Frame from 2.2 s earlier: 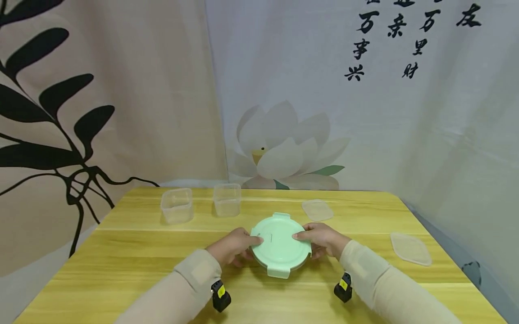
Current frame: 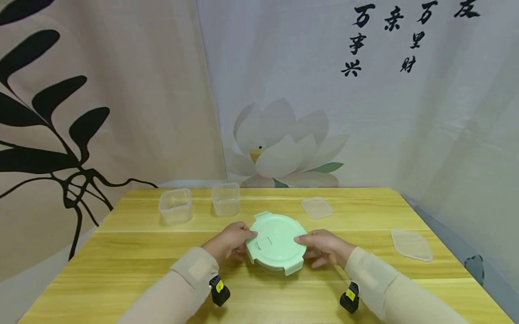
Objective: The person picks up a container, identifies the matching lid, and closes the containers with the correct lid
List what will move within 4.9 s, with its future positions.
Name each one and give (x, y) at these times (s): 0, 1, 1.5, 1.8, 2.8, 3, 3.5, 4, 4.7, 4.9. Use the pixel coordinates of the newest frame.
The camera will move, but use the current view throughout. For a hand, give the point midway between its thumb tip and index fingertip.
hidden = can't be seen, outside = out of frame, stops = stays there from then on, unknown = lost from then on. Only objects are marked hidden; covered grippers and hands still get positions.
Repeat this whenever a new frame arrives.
left hand: (249, 234) (251, 244) (252, 244) (243, 234) (246, 228) (247, 230) (248, 233) (249, 233) (244, 234) (244, 235)
right hand: (292, 242) (290, 231) (290, 231) (292, 237) (291, 235) (291, 235) (290, 234) (290, 234) (293, 235) (295, 238)

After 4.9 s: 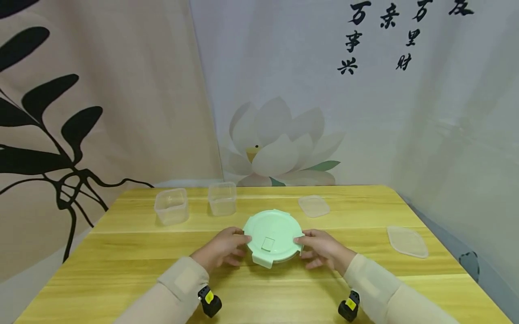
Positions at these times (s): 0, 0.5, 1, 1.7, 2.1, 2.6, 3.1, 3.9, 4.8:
round container with mint green lid: (272, 237) (273, 236) (274, 235) (273, 220) (272, 210) (274, 204) (275, 203) stops
left hand: (241, 235) (245, 236) (245, 235) (246, 220) (247, 211) (250, 205) (253, 203) (251, 201) (246, 202)
right hand: (293, 236) (291, 238) (290, 235) (290, 218) (290, 209) (290, 203) (290, 201) stops

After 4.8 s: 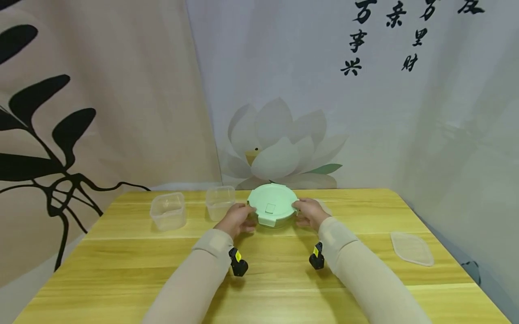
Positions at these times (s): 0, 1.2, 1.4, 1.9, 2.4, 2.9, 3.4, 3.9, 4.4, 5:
left hand: (245, 207) (222, 199) (216, 195) (202, 197) (199, 198) (200, 199) (202, 201) (204, 203) (201, 202) (197, 201)
right hand: (291, 202) (290, 189) (284, 187) (263, 184) (244, 184) (228, 191) (226, 197) (227, 200) (226, 198) (224, 195)

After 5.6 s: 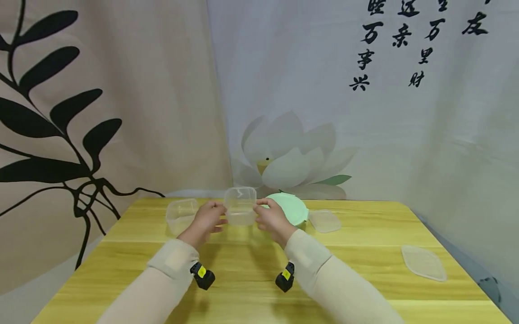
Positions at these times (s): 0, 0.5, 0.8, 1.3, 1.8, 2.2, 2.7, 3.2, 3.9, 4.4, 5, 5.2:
clear square plastic container: (240, 206) (253, 217) (261, 224) (271, 240) (280, 252) (285, 258) (288, 261) stops
left hand: (221, 208) (233, 218) (241, 227) (250, 243) (261, 255) (264, 259) (268, 261) (269, 262) (267, 255) stops
right hand: (250, 204) (264, 218) (273, 226) (283, 244) (293, 255) (298, 259) (302, 261) (303, 262) (311, 255) (333, 219) (334, 211) (331, 210)

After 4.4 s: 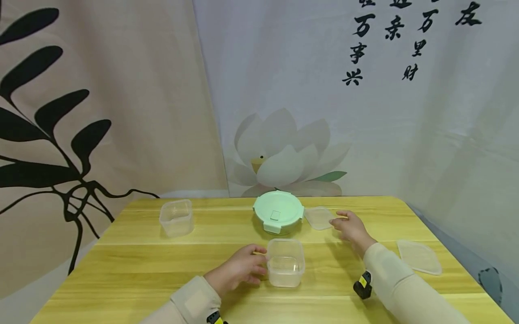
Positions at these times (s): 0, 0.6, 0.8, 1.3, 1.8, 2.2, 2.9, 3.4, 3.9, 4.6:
right hand: (328, 216) (329, 208) (327, 207) (320, 209) (317, 211) (315, 214) (317, 215) (320, 216) (325, 218) (326, 218)

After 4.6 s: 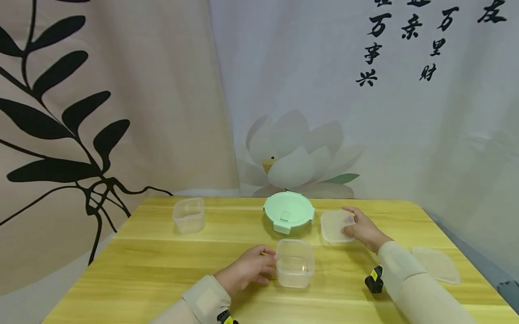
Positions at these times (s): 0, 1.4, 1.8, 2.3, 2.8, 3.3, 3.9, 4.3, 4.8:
small clear square lid: (338, 226) (340, 229) (337, 230) (328, 232) (313, 232) (304, 231) (289, 218) (286, 221) (282, 221)
left hand: (272, 257) (273, 254) (271, 253) (267, 242) (273, 228) (275, 226) (271, 211) (276, 215) (278, 219)
right hand: (338, 220) (340, 220) (337, 219) (327, 221) (313, 221) (304, 220) (293, 214) (290, 217) (287, 221)

